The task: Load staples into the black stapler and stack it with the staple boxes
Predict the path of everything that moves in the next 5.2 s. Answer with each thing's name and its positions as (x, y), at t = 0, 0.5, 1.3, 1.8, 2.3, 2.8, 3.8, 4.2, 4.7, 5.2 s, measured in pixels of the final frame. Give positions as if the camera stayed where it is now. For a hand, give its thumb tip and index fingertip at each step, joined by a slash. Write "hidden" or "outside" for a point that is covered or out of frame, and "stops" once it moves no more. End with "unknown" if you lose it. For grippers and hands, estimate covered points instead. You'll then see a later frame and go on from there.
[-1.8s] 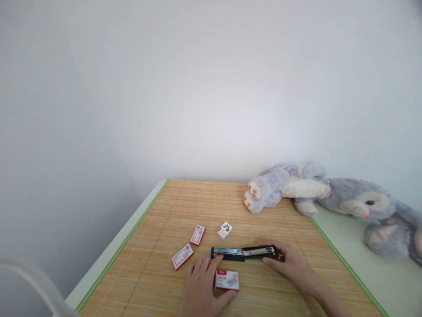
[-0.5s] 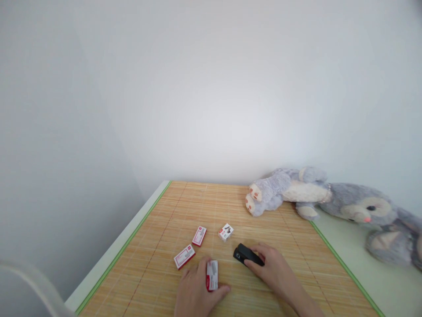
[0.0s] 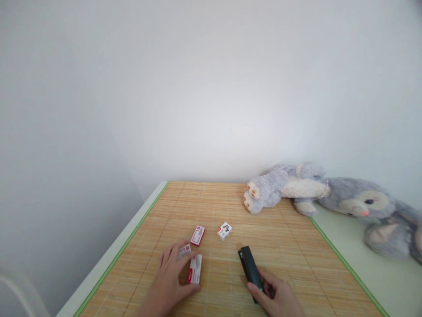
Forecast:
black stapler: (251, 271) (250, 270) (217, 234) (194, 250) (181, 250) (187, 244) stops
red and white staple box with gray picture: (195, 269) (191, 262) (199, 251) (183, 259) (181, 252) (180, 246) (176, 248) stops
white staple box with red border: (184, 252) (186, 248) hidden hidden hidden hidden (167, 246) stops
white staple box with red border: (198, 234) (198, 234) (199, 231) (179, 239) (171, 232) (175, 228) stops
small white box with black picture: (224, 231) (224, 231) (207, 233) (187, 239) (178, 232) (182, 228) stops
left hand: (193, 286)/(199, 255) (187, 271)/(196, 241) (199, 260)/(204, 237) (182, 268)/(186, 246) (171, 250)/(176, 234) (174, 246)/(180, 230) (211, 264)/(218, 246) (228, 261)/(226, 238) stops
right hand: (251, 284)/(249, 273) (252, 278)/(253, 260) (213, 239)/(214, 227) (199, 275)/(194, 251) (183, 275)/(183, 248) (190, 266)/(187, 244) (233, 264)/(234, 239) (238, 262)/(247, 239) (239, 261)/(247, 240) (241, 261)/(246, 240)

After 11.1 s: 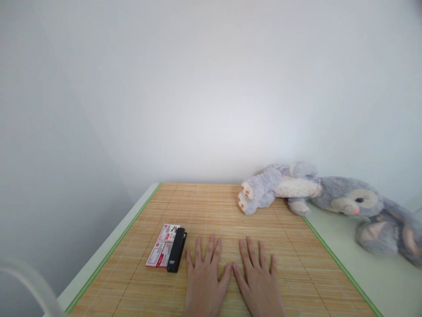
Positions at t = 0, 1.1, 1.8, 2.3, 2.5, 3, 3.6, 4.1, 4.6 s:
black stapler: (177, 249) (177, 249) (177, 249) (177, 246) (189, 238) (229, 252) (242, 252) (245, 254) (245, 254)
red and white staple box with gray picture: (164, 254) (164, 254) (164, 254) (164, 254) (164, 254) (164, 254) (164, 254) (165, 253) (234, 297)
left hand: (226, 265)/(223, 241) (227, 265)/(222, 241) (227, 275)/(224, 249) unknown
right hand: (235, 266)/(241, 243) (236, 266)/(241, 243) (237, 265)/(241, 243) (168, 249)/(194, 227) (188, 245)/(193, 233) (236, 258)/(228, 251) (258, 244)/(255, 237) (282, 265)/(280, 242) unknown

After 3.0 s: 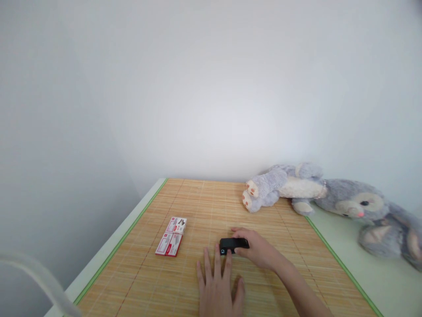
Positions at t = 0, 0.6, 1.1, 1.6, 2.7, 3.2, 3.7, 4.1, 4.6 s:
black stapler: (235, 245) (246, 245) (249, 248) stops
red and white staple box with gray picture: (173, 245) (173, 245) (175, 242) (238, 286) (234, 280) (234, 280) (249, 280) (251, 283) (246, 281)
left hand: (238, 279)/(230, 251) (237, 276)/(230, 249) (196, 257)/(198, 245) (222, 295)/(228, 269) (234, 295)/(234, 273) (233, 293)/(234, 273) (234, 294)/(234, 277) (246, 303)/(245, 278) (228, 264)/(229, 251)
right hand: (241, 251)/(233, 244) (263, 238)/(260, 232) (285, 259)/(284, 238) unknown

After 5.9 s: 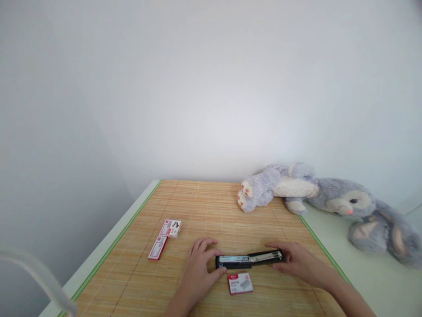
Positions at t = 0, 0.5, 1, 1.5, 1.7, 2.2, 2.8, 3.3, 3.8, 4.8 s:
black stapler: (249, 260) (232, 258) (238, 249) (244, 256) (236, 254) stops
red and white staple box with gray picture: (240, 283) (240, 283) (242, 285) (214, 263) (219, 264) (226, 261) (226, 262) (226, 261) (230, 261) (230, 261)
white staple box with red border: (158, 247) (158, 247) (158, 247) (158, 247) (158, 247) (158, 247) (158, 247) (158, 247) (158, 247) (221, 260)
left hand: (224, 272)/(225, 258) (225, 273)/(225, 258) (218, 285)/(232, 280) (210, 278)/(220, 251) (220, 281)/(222, 251) (227, 281)/(231, 253) (231, 282)/(232, 251) (233, 280)/(232, 251) (191, 257)/(192, 246) (230, 290)/(220, 241)
right hand: (275, 267)/(265, 245) (236, 261)/(235, 259) (238, 256)/(238, 252) (242, 254)/(241, 250) (234, 274)/(233, 251) (231, 273)/(232, 253) (234, 278)/(233, 250) (232, 269)/(234, 247) (239, 258)/(238, 246) (241, 256)/(238, 248)

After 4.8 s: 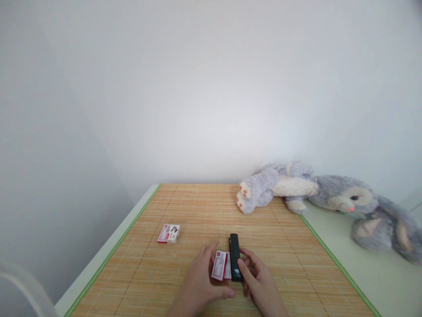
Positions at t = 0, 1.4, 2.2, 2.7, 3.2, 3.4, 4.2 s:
white staple box with red border: (220, 265) (226, 265) (219, 278) stops
white staple box with red border: (164, 233) (164, 233) (164, 234) (200, 253) (225, 263) stops
small white box with black picture: (173, 233) (173, 233) (173, 233) (173, 233) (173, 233) (174, 233) (224, 242)
left hand: (231, 295)/(219, 244) (227, 286)/(227, 238) (169, 236)/(172, 218) (192, 266)/(196, 241) (227, 285)/(225, 245) (179, 227)/(178, 221) (221, 237)/(222, 237)
right hand: (240, 259)/(238, 251) (238, 261)/(236, 251) (237, 262)/(235, 255) (236, 264)/(235, 255) (236, 265)/(236, 253) (242, 264)/(243, 248) (228, 284)/(233, 247)

